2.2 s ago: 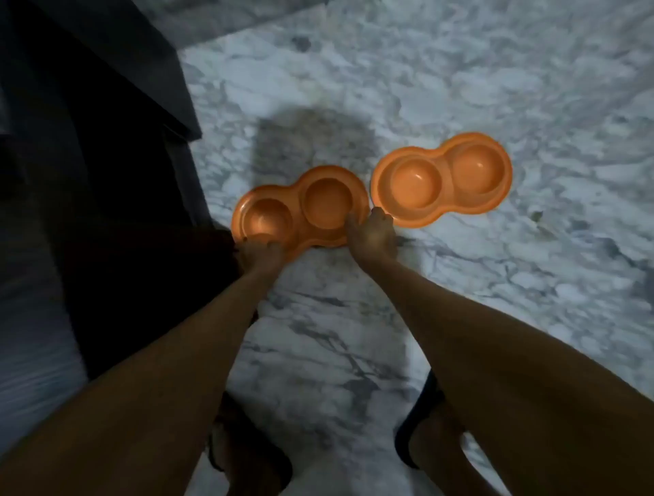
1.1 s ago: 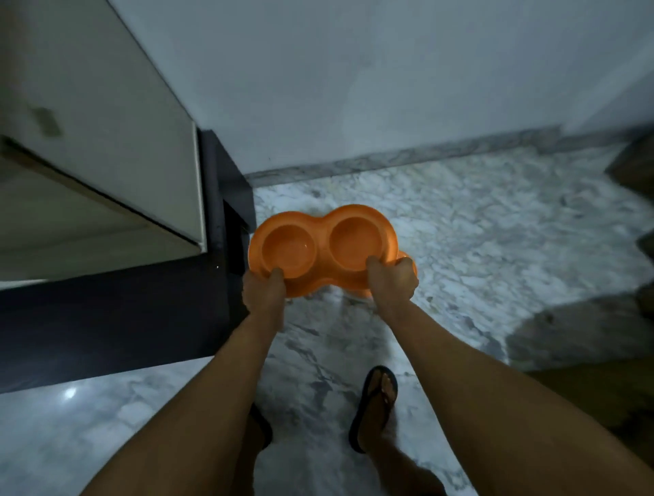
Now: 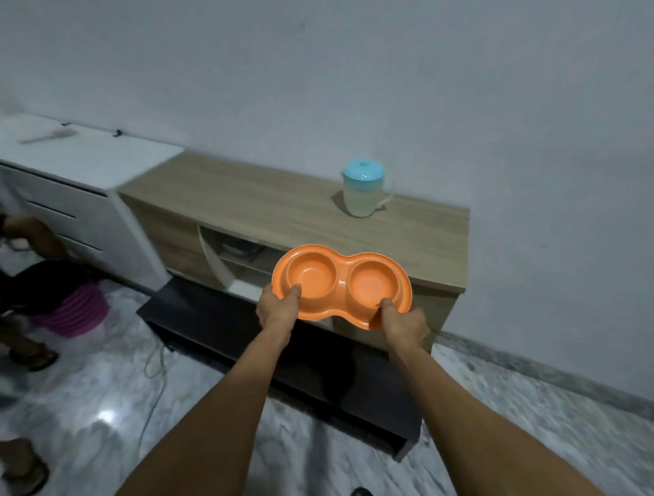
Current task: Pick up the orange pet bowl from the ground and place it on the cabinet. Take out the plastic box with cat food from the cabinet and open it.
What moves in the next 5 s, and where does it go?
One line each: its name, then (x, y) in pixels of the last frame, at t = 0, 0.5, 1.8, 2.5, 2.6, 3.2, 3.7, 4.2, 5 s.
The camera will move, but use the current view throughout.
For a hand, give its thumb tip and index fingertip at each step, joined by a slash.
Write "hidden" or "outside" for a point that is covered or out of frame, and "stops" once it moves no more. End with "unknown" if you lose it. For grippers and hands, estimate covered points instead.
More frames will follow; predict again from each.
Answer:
orange double pet bowl: (342, 285) (288, 218) (287, 206) stops
clear plastic cat food box: (241, 248) (241, 248) (241, 248) (241, 248) (241, 248) (242, 249) (235, 256) (190, 261) (220, 181)
clear blue-rimmed box lid with label: (241, 243) (241, 243) (241, 243) (241, 243) (241, 243) (242, 241) (236, 249) (191, 251) (221, 172)
left hand: (297, 284)/(282, 283) (251, 210)/(240, 215) (252, 193)/(246, 207) (194, 242)/(199, 244) (202, 248)/(206, 249) (221, 242)/(226, 243) (218, 247)/(220, 250) (168, 252)/(167, 254) (199, 173)/(197, 174)
right hand: (387, 299)/(403, 310) (318, 218)/(332, 232) (304, 206)/(312, 224) (241, 260)/(239, 265) (240, 264)/(238, 268) (248, 252)/(252, 254) (240, 255)/(243, 260) (197, 260)/(200, 263) (227, 177)/(232, 181)

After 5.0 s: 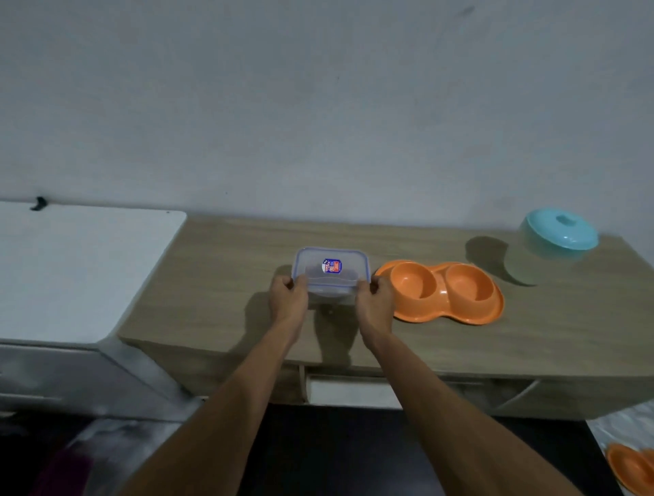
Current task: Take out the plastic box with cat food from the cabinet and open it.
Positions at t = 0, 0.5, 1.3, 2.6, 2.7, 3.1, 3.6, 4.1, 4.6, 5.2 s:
left hand: (300, 279)/(298, 284) (302, 279)/(299, 283) (294, 239)/(295, 266) (318, 287)/(308, 255) (320, 293)/(318, 249) (316, 289)/(315, 254) (317, 298)/(301, 263) (311, 299)/(292, 259) (308, 291)/(284, 255) (307, 290)/(290, 256)
right hand: (361, 279)/(362, 281) (357, 281)/(358, 282) (363, 251)/(366, 267) (332, 236)/(337, 249) (326, 238)/(332, 254) (319, 237)/(332, 252) (330, 285)/(328, 277) (330, 273)/(326, 272) (326, 278)/(322, 273) (315, 274)/(305, 268)

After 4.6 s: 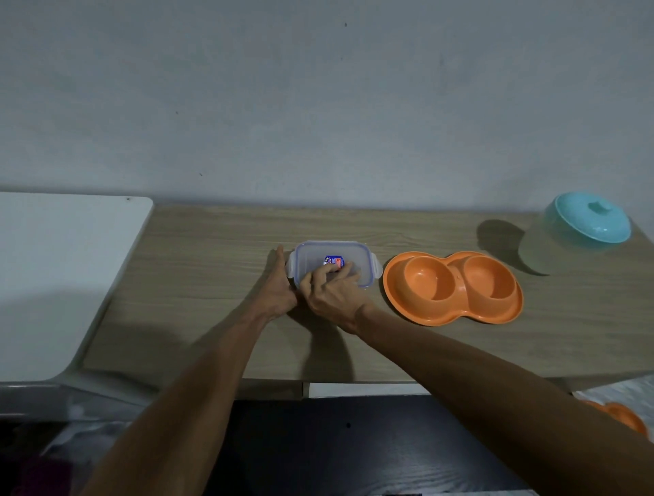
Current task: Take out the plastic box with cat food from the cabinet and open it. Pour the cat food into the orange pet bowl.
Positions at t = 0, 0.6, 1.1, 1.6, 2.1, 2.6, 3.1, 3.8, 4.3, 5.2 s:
clear plastic cat food box: (332, 278) (333, 277) (333, 277) (329, 278) (325, 277) (325, 277) (325, 277) (368, 252) (461, 244) (467, 247)
clear blue-rimmed box lid with label: (333, 264) (333, 263) (334, 262) (330, 262) (329, 243) (325, 220) (328, 225) stops
left hand: (309, 292)/(277, 250) (308, 292)/(285, 252) (317, 285)/(301, 253) (297, 291)/(287, 261) (297, 235)/(291, 246) (303, 218)/(287, 207) (303, 224)/(287, 210) (307, 228)/(292, 230) (432, 311)/(403, 270) (425, 317)/(396, 273)
right hand: (332, 281)/(327, 274) (322, 280)/(307, 270) (323, 278)/(310, 268) (343, 257)/(355, 249) (361, 229)/(371, 242) (359, 214)/(365, 212) (358, 215)/(367, 223) (397, 243)/(404, 250) (493, 234)/(513, 247) (484, 246)/(514, 244)

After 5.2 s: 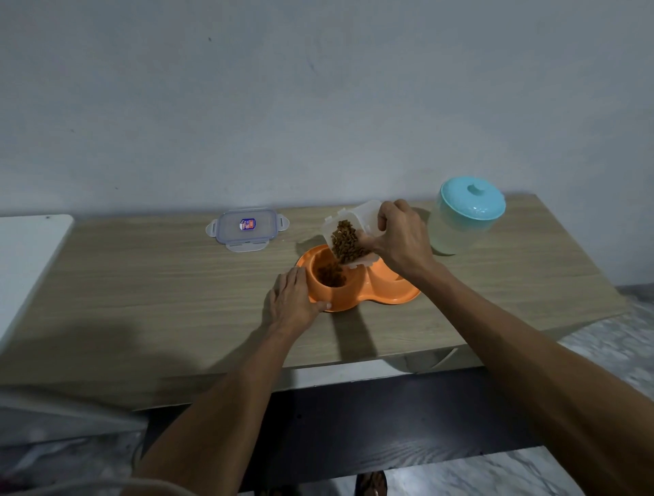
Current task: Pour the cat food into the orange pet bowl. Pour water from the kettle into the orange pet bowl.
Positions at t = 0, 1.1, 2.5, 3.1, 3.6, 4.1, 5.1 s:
clear plastic cat food box: (357, 235) (366, 235) (323, 223) stops
plastic water pitcher with blue lid: (465, 215) (465, 215) (465, 215) (465, 215) (462, 214) (450, 216) (448, 224)
left hand: (331, 304)/(305, 266) (331, 303)/(305, 265) (328, 302)/(302, 262) (396, 281)/(361, 236) (406, 283)/(365, 244) stops
right hand: (359, 233)/(383, 229) (380, 220)/(401, 221) (351, 202)/(357, 219) (491, 161)/(485, 177) (500, 185)/(486, 200) (475, 190)/(481, 197) (470, 185)/(481, 198)

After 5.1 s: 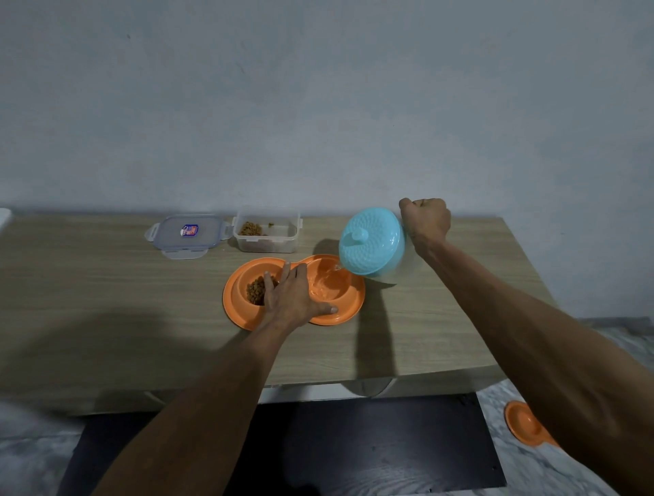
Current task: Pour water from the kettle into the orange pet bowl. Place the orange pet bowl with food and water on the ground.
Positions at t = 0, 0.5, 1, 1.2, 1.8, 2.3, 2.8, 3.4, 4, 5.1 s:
orange double pet bowl: (294, 291) (294, 291) (294, 291) (294, 291) (294, 291) (294, 291) (294, 291) (294, 291) (294, 291) (316, 313)
plastic water pitcher with blue lid: (380, 245) (381, 244) (383, 243) (382, 243) (384, 242) (386, 241) (391, 237) stops
left hand: (337, 306)/(304, 260) (338, 306)/(304, 261) (338, 307)/(303, 261) (338, 307)/(303, 261) (338, 307)/(304, 261) (338, 307)/(303, 261) (338, 307)/(303, 260) (336, 307)/(304, 260) (310, 282)/(271, 252) (268, 307)/(255, 312)
right hand: (408, 205)/(414, 219) (409, 204)/(417, 219) (411, 203)/(419, 217) (410, 202)/(420, 216) (411, 201)/(419, 217) (418, 207)/(427, 217) (423, 220)/(432, 223) (425, 217)/(425, 223) (421, 265)/(417, 278) (365, 310)/(382, 322)

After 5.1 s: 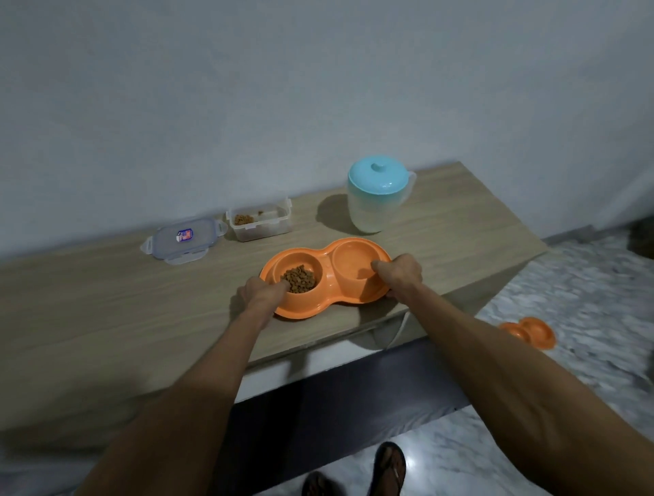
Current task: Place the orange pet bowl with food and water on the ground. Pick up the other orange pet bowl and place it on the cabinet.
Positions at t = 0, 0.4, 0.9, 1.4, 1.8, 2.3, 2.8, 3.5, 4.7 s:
orange double pet bowl: (328, 276) (425, 275) (642, 287) outside outside (565, 262) (498, 303) (487, 312) (508, 305)
orange double pet bowl: (526, 334) (526, 334) (526, 334) (526, 334) (526, 334) (526, 334) (526, 334) (526, 334) (541, 318)
left hand: (285, 281)/(273, 290) (380, 271)/(356, 275) (567, 277)/(531, 279) (648, 257)/(616, 264) (610, 244)/(605, 254) (523, 275)/(517, 280) (468, 310)/(458, 311) (458, 319)/(449, 321) (528, 322)/(524, 325)
right hand: (370, 262)/(386, 270) (475, 268)/(484, 280) outside outside outside (571, 264)/(572, 266) (503, 301)/(506, 304) (489, 311)/(496, 315) (565, 316)/(566, 313)

